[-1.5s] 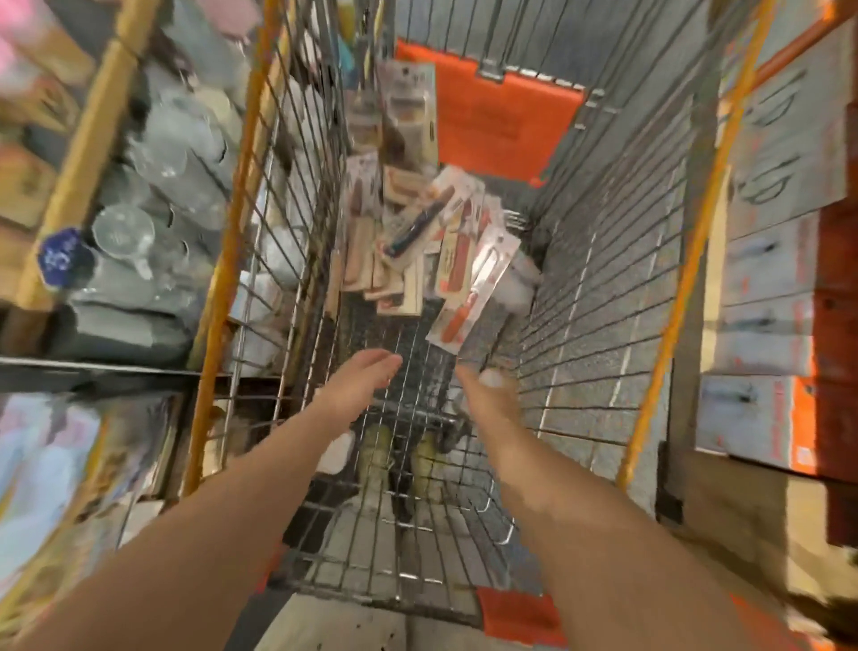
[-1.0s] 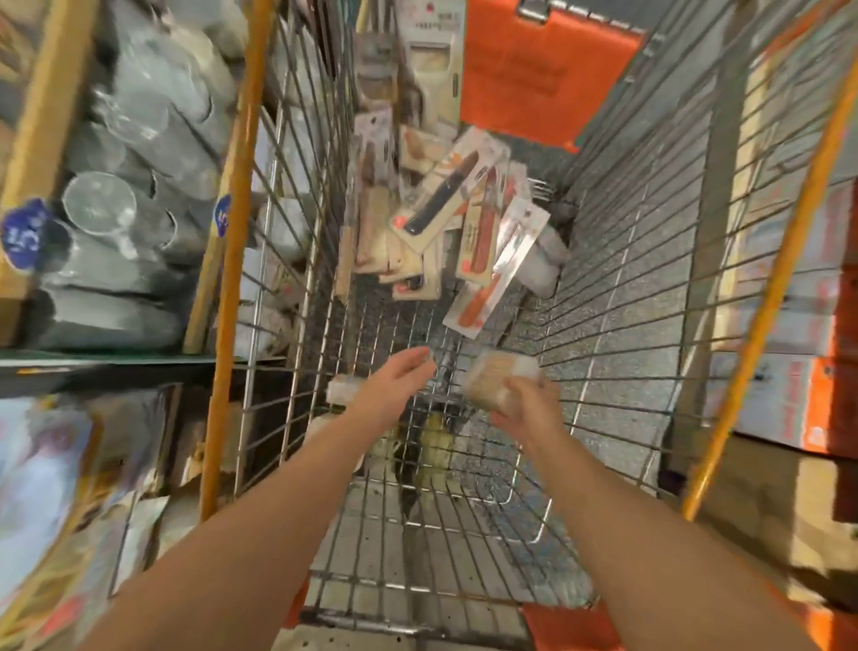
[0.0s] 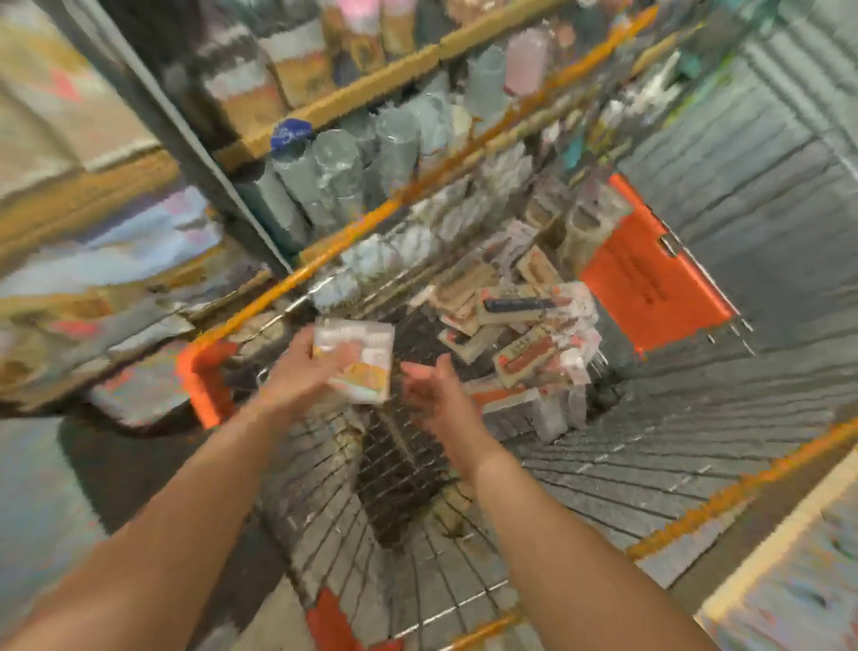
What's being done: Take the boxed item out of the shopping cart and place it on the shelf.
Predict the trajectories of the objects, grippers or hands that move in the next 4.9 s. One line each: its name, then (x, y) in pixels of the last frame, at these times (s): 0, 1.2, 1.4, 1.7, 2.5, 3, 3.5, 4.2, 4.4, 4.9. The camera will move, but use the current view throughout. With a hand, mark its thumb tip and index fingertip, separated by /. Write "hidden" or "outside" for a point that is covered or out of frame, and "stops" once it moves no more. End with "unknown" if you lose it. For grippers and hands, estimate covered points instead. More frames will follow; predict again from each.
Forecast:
cotton swab box with yellow label: (354, 360) (145, 469) (145, 471) (96, 466) hidden hidden hidden hidden hidden hidden
left hand: (375, 347)/(360, 342) (133, 453)/(135, 430) (119, 458)/(136, 431) (64, 448)/(82, 430) unknown
right hand: (439, 361)/(400, 376) (333, 378)/(356, 368) (332, 379)/(355, 370) (319, 358)/(344, 336) unknown

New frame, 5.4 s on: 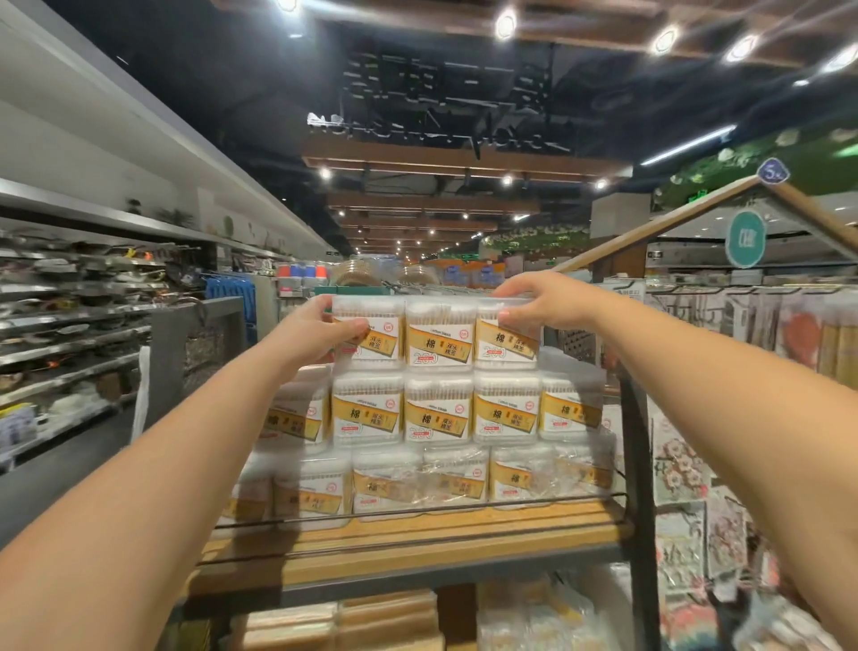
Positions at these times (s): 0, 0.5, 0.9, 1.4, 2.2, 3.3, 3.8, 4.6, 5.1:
left hand: (364, 327)/(357, 312) (381, 304)/(341, 277) (379, 306)/(349, 274) (464, 332)/(437, 271) unknown
right hand: (493, 311)/(488, 294) (491, 320)/(504, 281) (503, 323)/(521, 304) (597, 377)/(632, 341) unknown

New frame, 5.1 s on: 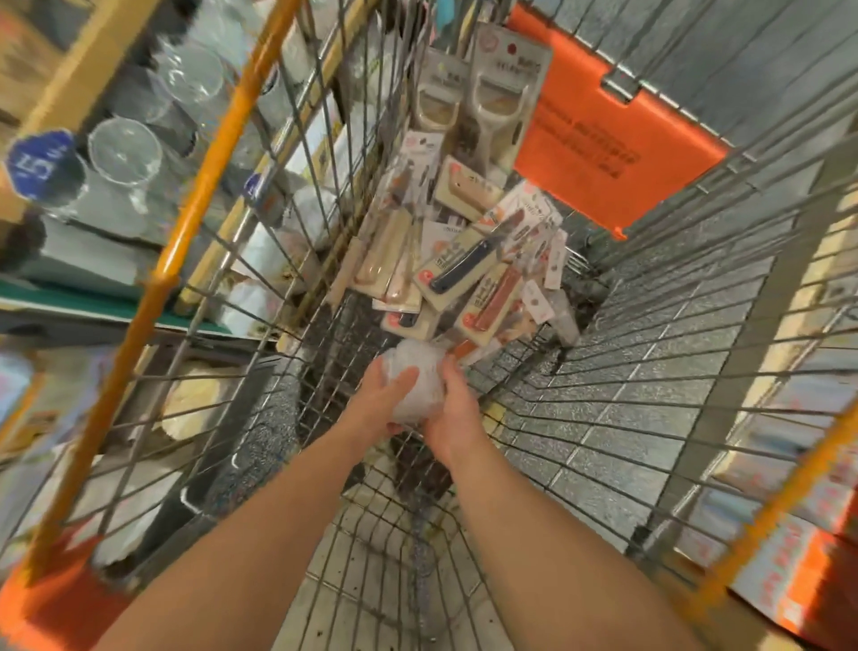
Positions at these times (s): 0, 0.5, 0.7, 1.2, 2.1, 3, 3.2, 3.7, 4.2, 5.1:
clear dental floss pick box: (399, 380) (442, 371) (435, 373) (422, 373) (263, 540) hidden hidden hidden hidden hidden
clear dental floss pick box: (418, 377) (448, 366) (443, 367) (428, 368) outside hidden hidden hidden hidden hidden
clear dental floss pick box: (563, 319) (563, 319) (563, 319) (559, 305) outside hidden hidden hidden hidden hidden
left hand: (410, 367)/(403, 356) (443, 362)/(431, 351) (437, 362)/(423, 355) (423, 370)/(409, 353) outside/(241, 440) unknown
right hand: (440, 352)/(423, 345) (556, 353)/(496, 370) (575, 343)/(527, 352) (570, 291)/(534, 311) (461, 493)/(455, 477) unknown

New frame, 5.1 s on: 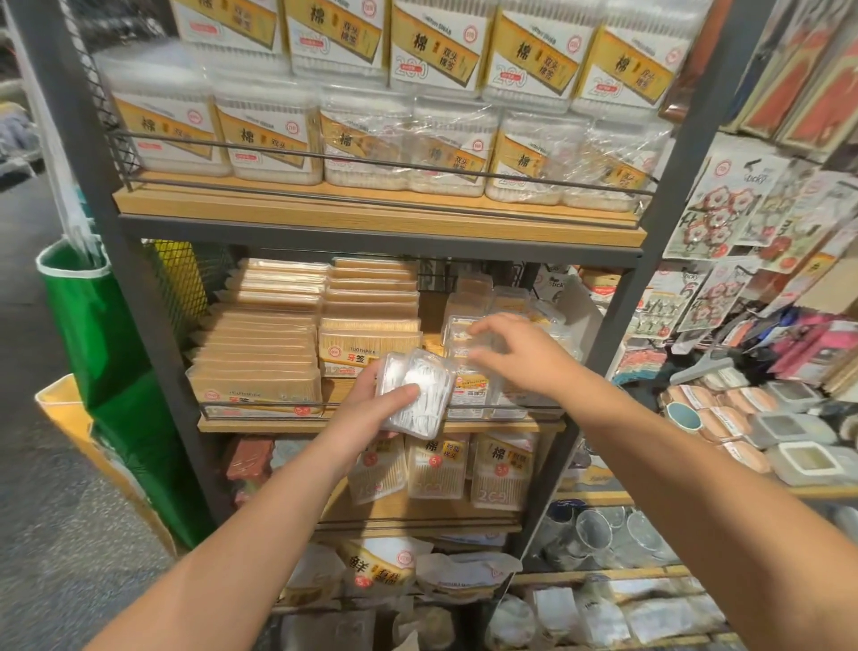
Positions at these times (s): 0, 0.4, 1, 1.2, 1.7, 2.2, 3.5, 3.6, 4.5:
clear dental floss pick box: (397, 388) (404, 387) (416, 382) (425, 391) (392, 390) (412, 388) (452, 376) (451, 377) (507, 392)
clear dental floss pick box: (424, 395) (433, 395) (456, 400) (455, 402) (418, 390) (476, 380) (515, 376) (513, 376) hidden
left hand: (423, 390)/(408, 363) (428, 388)/(423, 362) (425, 377)/(418, 353) (446, 374)/(424, 357) (406, 386)/(416, 372) (419, 387)/(417, 367) (453, 379)/(448, 358) (455, 380)/(448, 357) (486, 369)/(500, 384)
right hand: (467, 351)/(465, 331) (442, 383)/(431, 340) (460, 352)/(453, 366) (454, 309)/(451, 356) (419, 366)/(418, 370) (485, 360)/(483, 362) (516, 370)/(517, 333) (513, 375)/(513, 339) (493, 355)/(493, 354)

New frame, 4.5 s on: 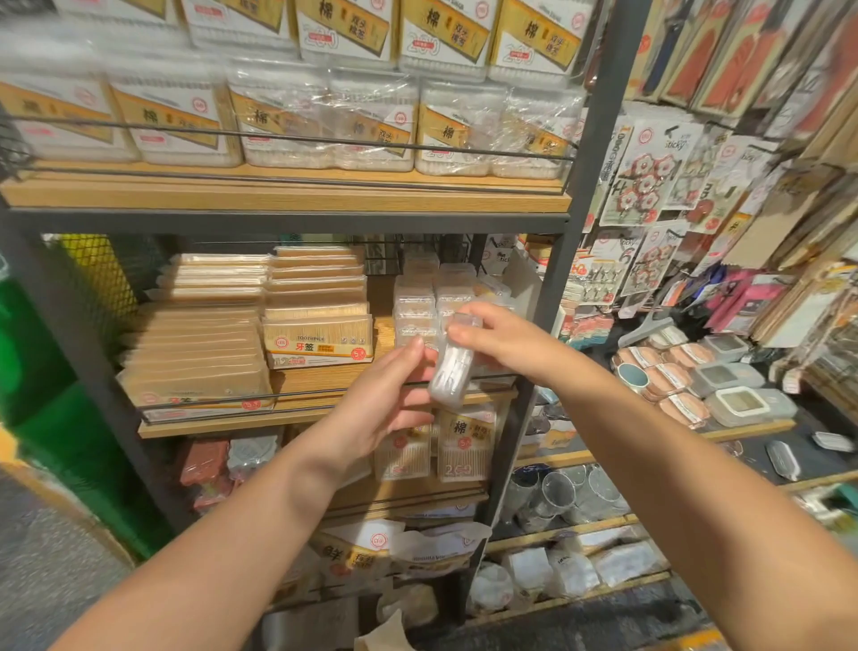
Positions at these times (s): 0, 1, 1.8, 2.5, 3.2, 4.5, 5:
clear dental floss pick box: (454, 362) (483, 444) (510, 352) (506, 349) (509, 352) hidden hidden
left hand: (430, 341)/(448, 355) (467, 403)/(469, 392) (479, 281)/(465, 272) (505, 275)/(500, 275) (512, 295)/(499, 288) outside outside
right hand: (436, 327)/(439, 327) (485, 428)/(469, 418) (511, 354)/(519, 313) (513, 348)/(519, 312) (507, 398)/(542, 351) outside outside

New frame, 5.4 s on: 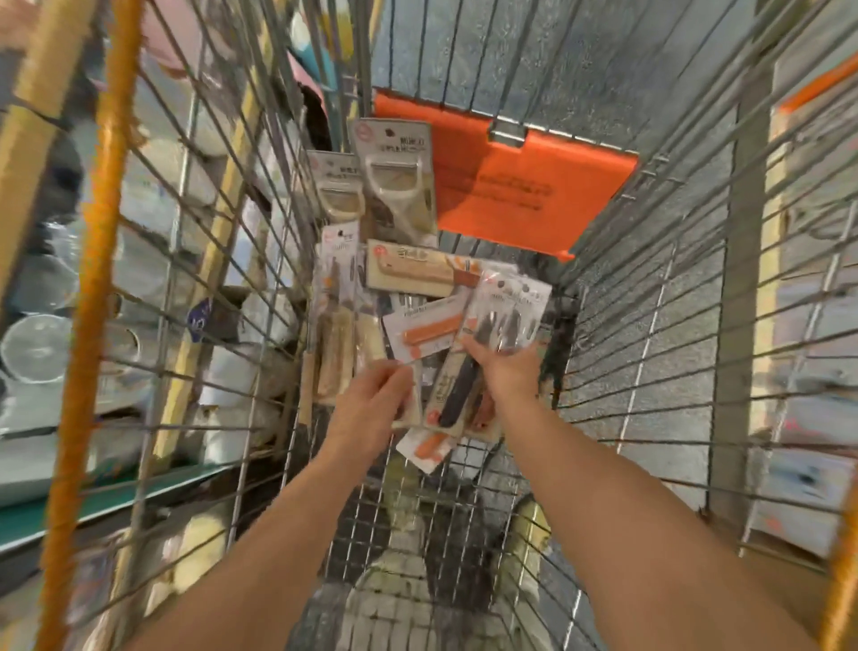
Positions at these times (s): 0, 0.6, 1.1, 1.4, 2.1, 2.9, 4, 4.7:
clear dental floss pick box: hidden hidden (469, 397) (461, 398) (373, 416) (375, 421) (370, 432) hidden
clear dental floss pick box: hidden hidden hidden (434, 364) (434, 364) hidden (460, 420) hidden
packaged knives with navy and red handles: (485, 360) (487, 452) (430, 533) stops
packaged knife with orange handle: (432, 329) (494, 334) (506, 342) (506, 342) (506, 342) (506, 342) (506, 342) hidden
packaged knife with cream handle: hidden hidden (409, 355) (409, 355) (409, 355) (416, 361) (431, 418) hidden
left hand: (410, 368)/(417, 383) (457, 341)/(433, 323) (435, 417)/(426, 394) (435, 416)/(419, 392) (361, 423)/(358, 414) (362, 429)/(360, 421) (358, 442)/(355, 437) unknown
right hand: (463, 337)/(509, 340) (478, 439)/(505, 419) (477, 408)/(495, 411) (461, 380)/(470, 385) (449, 380)/(447, 376) (405, 318)/(417, 334) (472, 385)/(461, 387) unknown

